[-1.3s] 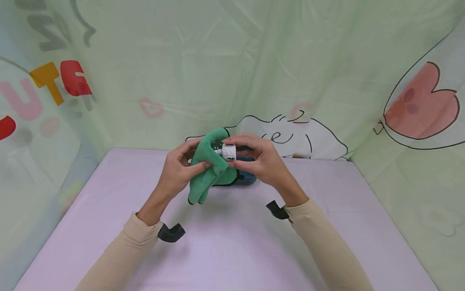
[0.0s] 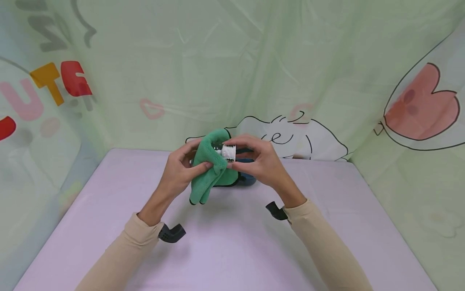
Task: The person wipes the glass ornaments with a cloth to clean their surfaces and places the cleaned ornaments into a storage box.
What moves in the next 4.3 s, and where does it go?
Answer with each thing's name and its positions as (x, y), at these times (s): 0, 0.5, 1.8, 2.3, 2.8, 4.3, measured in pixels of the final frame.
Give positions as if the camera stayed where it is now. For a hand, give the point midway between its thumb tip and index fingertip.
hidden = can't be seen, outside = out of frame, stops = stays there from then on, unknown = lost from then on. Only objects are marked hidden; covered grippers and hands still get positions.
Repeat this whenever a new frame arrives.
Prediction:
green cleaning cloth: (211, 167) (209, 166) (211, 168) (211, 167) (210, 167) (206, 159)
left hand: (221, 153) (222, 156) (219, 152) (220, 152) (220, 155) (213, 145)

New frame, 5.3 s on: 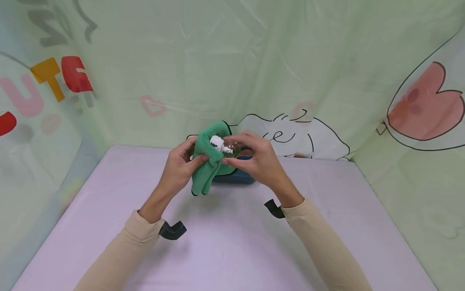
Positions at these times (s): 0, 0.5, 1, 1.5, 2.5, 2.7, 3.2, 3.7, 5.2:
green cleaning cloth: (210, 158) (210, 164) (208, 164) (207, 163) (210, 163) (210, 164) (211, 166) (212, 167) (196, 185)
small glass globe with white base: (226, 146) (227, 147) (230, 145) (226, 152) (228, 148) (227, 148) (229, 145) (228, 147) (238, 150)
left hand: (219, 148) (219, 150) (219, 150) (218, 148) (220, 149) (220, 150) (221, 150) (221, 151) (208, 171)
right hand: (235, 153) (238, 152) (240, 149) (238, 156) (238, 151) (239, 149) (241, 146) (241, 148) (248, 147)

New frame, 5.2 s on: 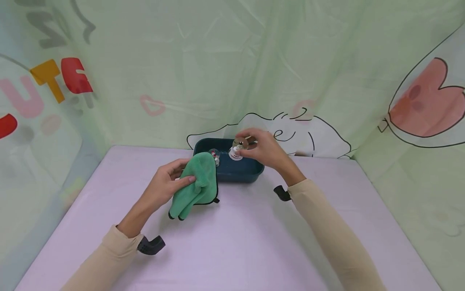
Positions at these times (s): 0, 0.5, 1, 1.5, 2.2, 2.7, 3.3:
green cleaning cloth: (196, 184) (188, 188) (178, 192) (170, 195) (159, 198) (154, 198) (154, 203)
small glass globe with white base: (238, 150) (236, 151) (234, 153) (235, 157) stops
left hand: (207, 170) (199, 174) (190, 178) (181, 180) (170, 182) (165, 183) (167, 185)
right hand: (247, 146) (244, 147) (243, 150) (244, 154) (243, 156) (245, 153) (250, 155)

